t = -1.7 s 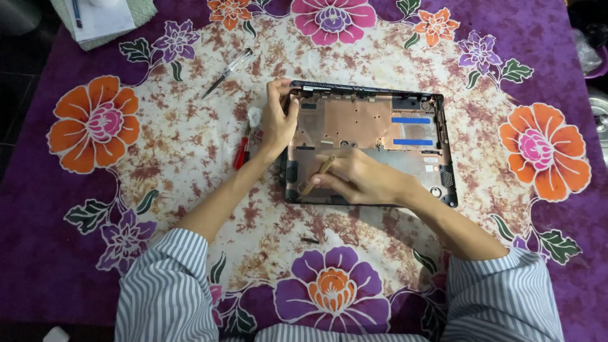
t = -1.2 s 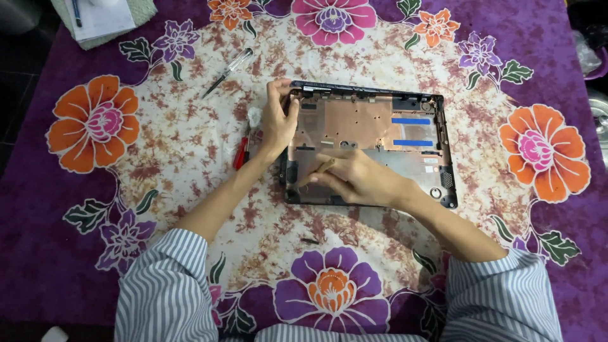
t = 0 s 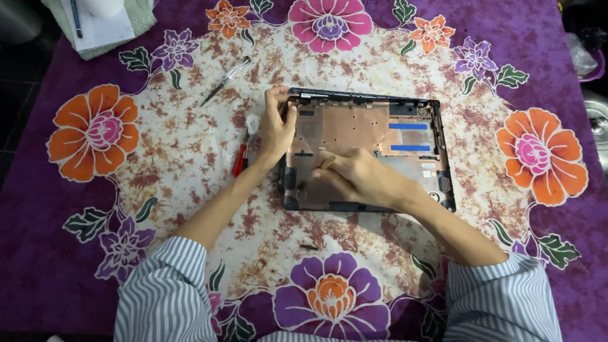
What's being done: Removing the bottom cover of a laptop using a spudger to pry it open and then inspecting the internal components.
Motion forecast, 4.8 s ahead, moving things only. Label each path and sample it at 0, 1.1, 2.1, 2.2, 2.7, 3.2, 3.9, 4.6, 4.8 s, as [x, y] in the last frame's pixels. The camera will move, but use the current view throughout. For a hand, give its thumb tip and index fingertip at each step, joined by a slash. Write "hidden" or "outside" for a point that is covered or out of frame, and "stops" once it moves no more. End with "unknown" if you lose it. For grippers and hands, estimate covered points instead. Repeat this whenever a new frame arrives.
small wooden-handled brush: [318, 172] [344, 118] [341, 110] [339, 113] [333, 119] [346, 104] [359, 101] [363, 108] [352, 115]
right hand: [314, 174]/[322, 179] [341, 117]/[340, 127] [339, 115]/[332, 111] [339, 124]/[330, 116] [340, 135]/[329, 125] [347, 107]/[342, 111] [355, 101]/[357, 110] [353, 112]/[347, 110] [349, 120]/[344, 117]

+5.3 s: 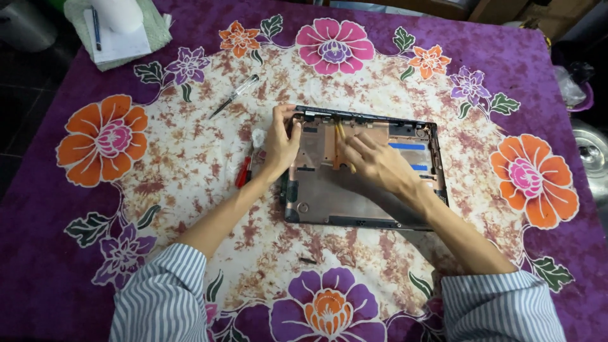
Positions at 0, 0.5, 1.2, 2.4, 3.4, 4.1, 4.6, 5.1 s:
small wooden-handled brush: [346, 144] [353, 138] [375, 122] [376, 125] [384, 117] [386, 125] [408, 120] [410, 120]
right hand: [347, 155]/[346, 153] [355, 144]/[348, 142] [369, 123]/[374, 133] [370, 125]/[371, 133] [383, 111]/[380, 123] [379, 126]/[376, 128] [404, 115]/[404, 123] [406, 115]/[405, 123]

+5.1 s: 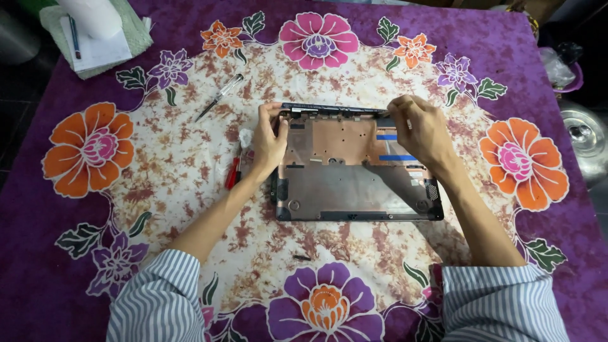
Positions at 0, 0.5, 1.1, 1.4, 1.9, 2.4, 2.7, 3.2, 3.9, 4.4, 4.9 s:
small wooden-handled brush: [395, 111] [390, 115] [378, 144] [394, 139] [401, 99] [406, 92] [401, 99] [403, 97] [419, 101] [413, 142] [419, 142]
right hand: [390, 106]/[390, 115] [383, 113]/[380, 118] [385, 158]/[371, 150] [394, 146]/[386, 141] [396, 95]/[399, 105] [402, 89]/[403, 100] [398, 93]/[400, 105] [401, 92]/[400, 101] [409, 101]/[409, 108] [423, 159]/[408, 146] [425, 153]/[412, 142]

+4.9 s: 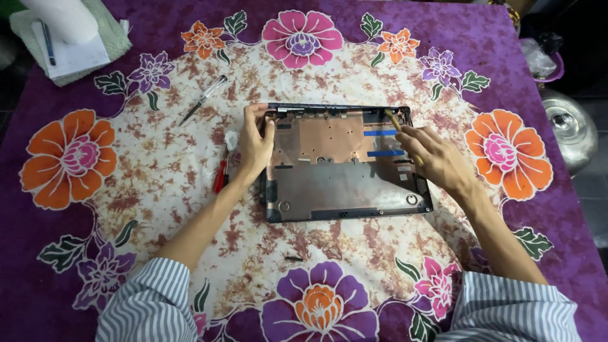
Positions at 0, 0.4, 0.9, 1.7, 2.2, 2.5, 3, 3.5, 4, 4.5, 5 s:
small wooden-handled brush: [404, 137] [413, 129] [416, 96] [420, 92] [425, 86] [427, 85] [428, 84] [433, 82] [434, 88] [430, 85] [431, 83]
right hand: [411, 148]/[398, 138] [414, 134]/[409, 129] [419, 87]/[413, 96] [423, 83]/[416, 94] [428, 76]/[424, 87] [429, 73]/[423, 86] [430, 72]/[425, 82] [437, 72]/[430, 84] [437, 77]/[430, 89] [438, 73]/[430, 86] [432, 72]/[429, 85]

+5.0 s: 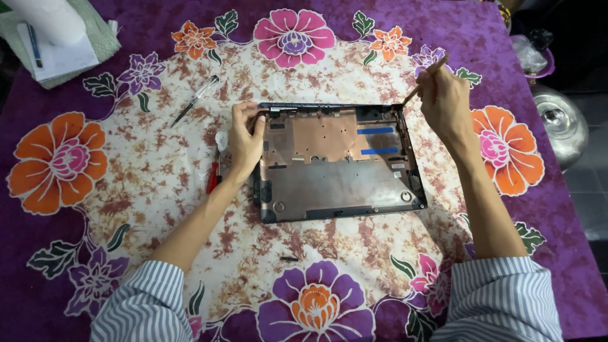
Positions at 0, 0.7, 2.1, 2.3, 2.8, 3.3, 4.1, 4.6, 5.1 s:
small wooden-handled brush: [424, 82] [423, 88] [424, 90] [422, 95] [422, 96] [424, 95] [424, 101] [425, 99] [427, 108]
right hand: [425, 70]/[422, 84] [426, 78]/[424, 93] [426, 81]/[425, 97] [416, 86]/[416, 100] [421, 88]/[422, 103] [421, 88]/[424, 102] [420, 92]/[422, 107] [420, 89]/[422, 107] [424, 99]/[430, 115]

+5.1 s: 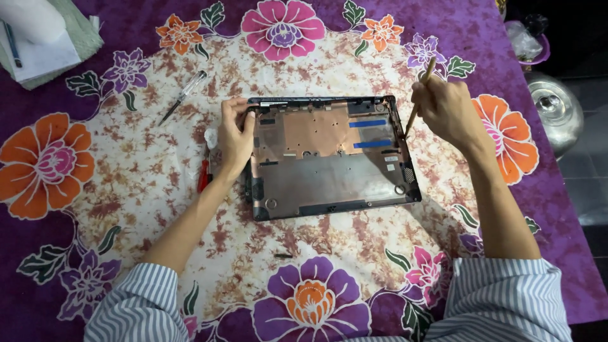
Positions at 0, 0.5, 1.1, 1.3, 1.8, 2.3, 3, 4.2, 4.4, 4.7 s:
small wooden-handled brush: [419, 98] [415, 99] [419, 97] [419, 93] [419, 96] [424, 99] [423, 106] [416, 117] [414, 122] [416, 125]
right hand: [416, 89]/[423, 105] [411, 90]/[414, 108] [416, 87]/[419, 104] [418, 85]/[420, 101] [414, 87]/[420, 102] [416, 89]/[422, 109] [418, 99]/[423, 119] [410, 116]/[420, 131] [409, 120]/[420, 136] [411, 122]/[425, 138]

